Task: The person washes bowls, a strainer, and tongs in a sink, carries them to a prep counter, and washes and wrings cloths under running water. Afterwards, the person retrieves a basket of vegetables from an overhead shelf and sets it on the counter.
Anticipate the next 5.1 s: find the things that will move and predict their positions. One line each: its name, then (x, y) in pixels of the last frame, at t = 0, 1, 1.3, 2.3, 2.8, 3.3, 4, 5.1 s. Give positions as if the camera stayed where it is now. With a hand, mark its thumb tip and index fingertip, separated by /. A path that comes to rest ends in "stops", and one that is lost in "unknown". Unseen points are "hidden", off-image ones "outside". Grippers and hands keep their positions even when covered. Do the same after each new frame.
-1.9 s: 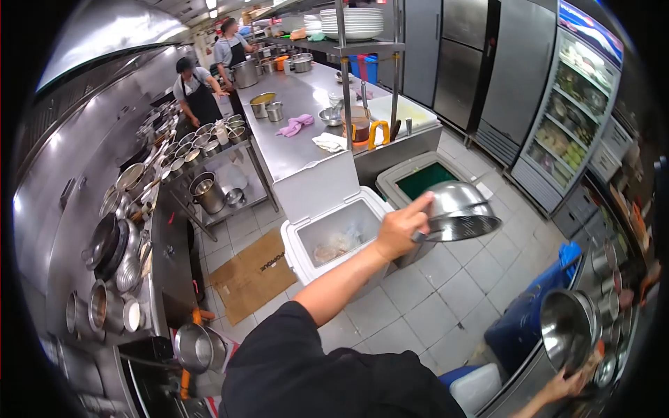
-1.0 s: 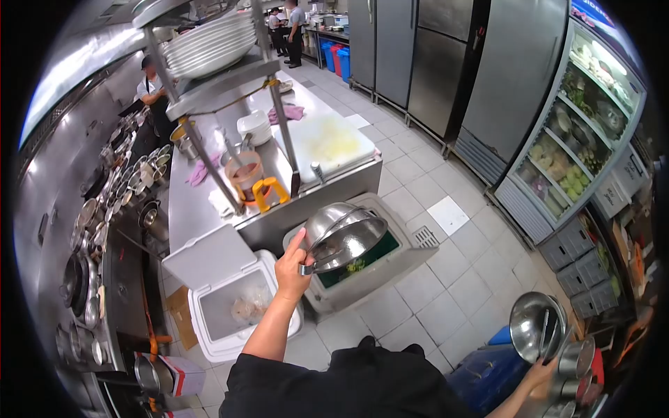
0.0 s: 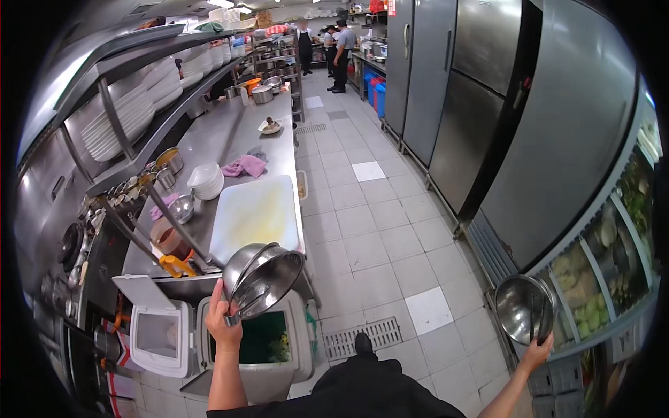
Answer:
steel bowl with tongs: (261, 279) (350, 229) (354, 226) (318, 143) (328, 110) (242, 123) (203, 144) (200, 146)
steel bowl with tongs: (524, 309) (465, 219) (453, 179) (400, 127) (335, 92) (262, 99) (219, 124) (220, 127)
left hand: (233, 302)/(229, 311) (342, 228)/(337, 229) (346, 230)/(342, 233) (315, 146)/(312, 145) (322, 113)/(317, 115) (249, 126)/(248, 130) (209, 146)/(210, 152) (246, 142)/(238, 146)
right hand: (540, 339)/(551, 329) (478, 218)/(482, 216) (468, 181)/(472, 177) (402, 124)/(406, 124) (348, 90)/(348, 89) (275, 95)/(273, 97) (226, 113)/(228, 115) (231, 108)/(229, 108)

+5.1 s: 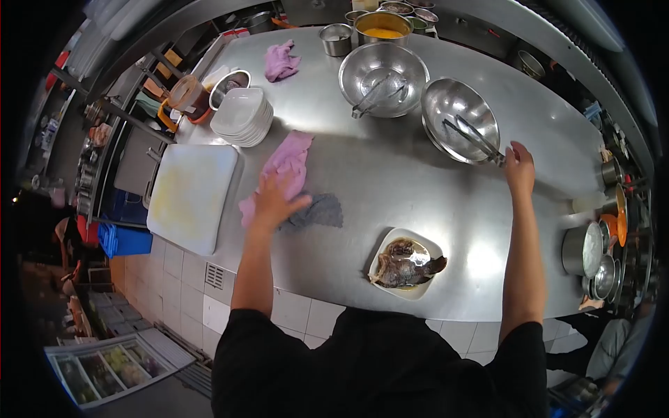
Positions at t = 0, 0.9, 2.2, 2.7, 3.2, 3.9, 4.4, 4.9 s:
pink cloth: (282, 172) (289, 305) (230, 335) (214, 331) (152, 300) (133, 246) (127, 219) (119, 127)
gray cloth: (316, 212) (292, 341) (233, 348) (219, 341) (155, 310) (133, 254) (126, 225) (115, 134)
lilac cloth: (280, 61) (280, 61) (284, 67) (275, 192) (157, 269) (110, 215) (107, 162) (119, 116)
left hand: (302, 191)/(287, 172) (280, 338)/(274, 323) (218, 334)/(218, 335) (202, 331)/(204, 332) (140, 304)/(143, 303) (127, 294)/(131, 295) (118, 216)/(121, 216) (108, 128)/(112, 119)
right hand: (509, 149)/(513, 144) (394, 290)/(391, 284) (274, 86)/(279, 73) (247, 221)/(254, 215) (135, 266)/(136, 265) (98, 211)/(97, 211) (95, 160)/(96, 159) (108, 113)/(110, 113)

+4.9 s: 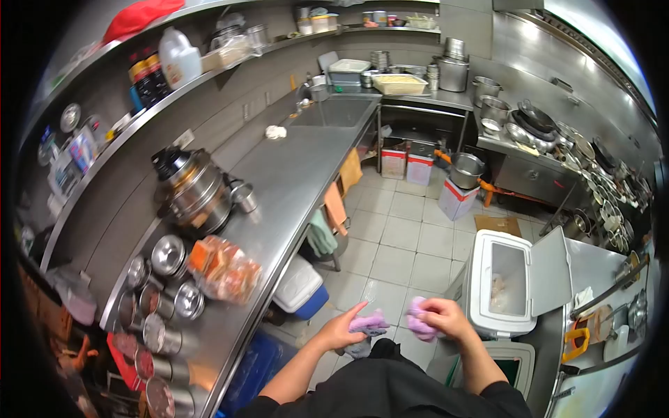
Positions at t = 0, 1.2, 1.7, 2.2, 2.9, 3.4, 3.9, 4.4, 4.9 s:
pink cloth: (367, 323) (297, 120) (305, 144) (299, 149) stops
gray cloth: (361, 343) (315, 128) (329, 145) (318, 142) stops
lilac cloth: (421, 319) (321, 99) (335, 110) (311, 104) (332, 84) (320, 96) (322, 93) (321, 93) (321, 101)
left hand: (364, 336)/(365, 308) (311, 118)/(304, 113) (329, 131)/(318, 129) (307, 123)/(301, 128) (328, 100)/(324, 104) (317, 104)/(312, 105) (313, 95)/(311, 98) (310, 105)/(314, 109) (313, 109)/(315, 111)
right hand: (421, 316)/(418, 313) (433, 226)/(435, 228) (393, 112)/(393, 113) (341, 99)/(339, 99) (312, 106)/(307, 103) (308, 108)/(308, 110) (312, 99)/(308, 102) (312, 100)/(312, 101) (310, 105)/(312, 105)

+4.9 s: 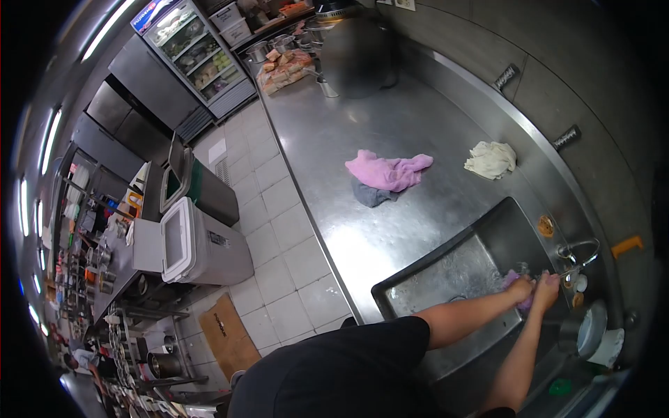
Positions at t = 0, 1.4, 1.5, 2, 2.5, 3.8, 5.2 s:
lilac cloth: (520, 288) (532, 284) (537, 272) (526, 290) (528, 283) (538, 281) (533, 279)
left hand: (535, 277)/(532, 284) (536, 262)/(530, 268) (539, 260)/(542, 284) (534, 270)/(537, 276) (533, 270)/(534, 279) (552, 270)/(553, 274) (533, 265)/(539, 275)
right hand: (547, 269)/(547, 279) (545, 268)/(548, 268) (539, 272)/(541, 271) (545, 271)/(547, 274) (529, 278)/(528, 281) (555, 267)/(552, 275) (536, 273)/(539, 279)

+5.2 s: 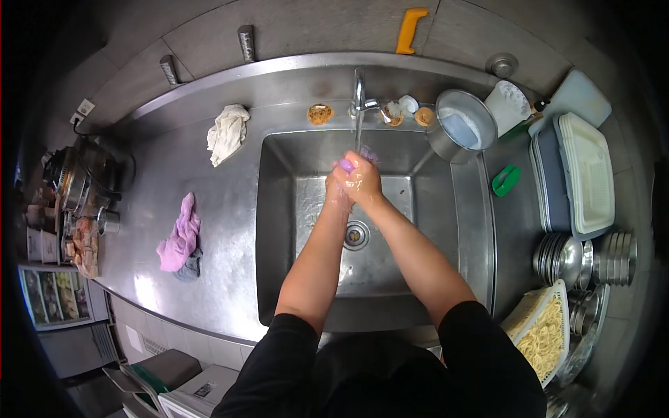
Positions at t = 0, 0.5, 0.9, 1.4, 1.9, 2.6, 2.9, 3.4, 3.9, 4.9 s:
pink cloth: (180, 237) (180, 237) (180, 237) (180, 237) (180, 237) (216, 231) (337, 171) (265, 172) (219, 214) (219, 214)
gray cloth: (189, 269) (189, 269) (189, 269) (189, 269) (189, 269) (278, 231) (332, 209) (351, 178) (338, 185) (345, 177)
lilac cloth: (350, 164) (350, 160) (359, 171) (356, 166) (331, 164) (239, 155) stops
left hand: (335, 158)/(351, 155) (337, 159)/(352, 158) (345, 147)/(357, 148) (348, 153)/(353, 158) (308, 148)/(313, 156) (233, 242)/(221, 229) (328, 182)/(320, 170) (258, 170)/(256, 168) (322, 183)/(316, 166) (363, 153)/(357, 157)
right hand: (334, 166)/(345, 165) (343, 169)/(349, 161) (355, 145)/(358, 144) (352, 148)/(356, 155) (344, 143)/(340, 151) (317, 171)/(321, 174) (337, 161)/(326, 170) (353, 161)/(364, 161) (338, 146)/(338, 153) (359, 164)/(359, 144)

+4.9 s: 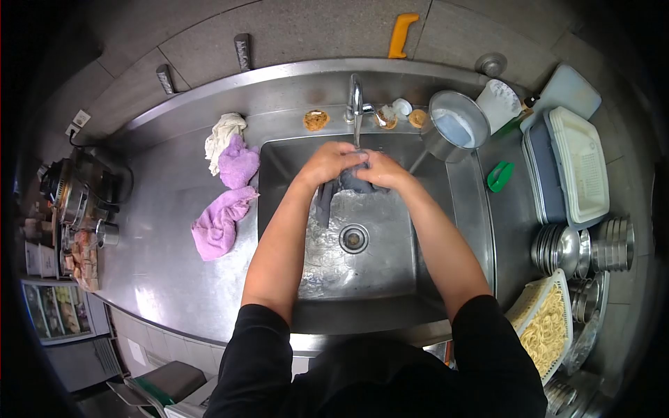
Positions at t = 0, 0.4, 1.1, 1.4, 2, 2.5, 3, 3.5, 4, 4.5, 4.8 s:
gray cloth: (346, 180) (338, 172) (342, 174) (358, 183) (357, 179) (353, 174) (361, 162) (359, 175) (346, 183) (353, 168) (355, 178)
left hand: (361, 156)/(356, 160) (337, 159)/(355, 169) (337, 163)/(348, 168) (347, 165)/(359, 175) (342, 158)/(355, 162) (342, 158)/(348, 164) (349, 155)/(354, 154) (348, 159)/(351, 162) (329, 158)/(325, 166) (337, 163)/(347, 165) (340, 156)/(353, 161)
right hand: (358, 167)/(357, 148) (332, 165)/(336, 158) (330, 174)/(339, 171) (349, 152)/(360, 154) (347, 159)/(358, 164) (353, 157)/(359, 157) (348, 152)/(360, 150) (356, 155)/(353, 157) (357, 169)/(358, 164) (342, 167)/(354, 165) (361, 155)/(355, 159)

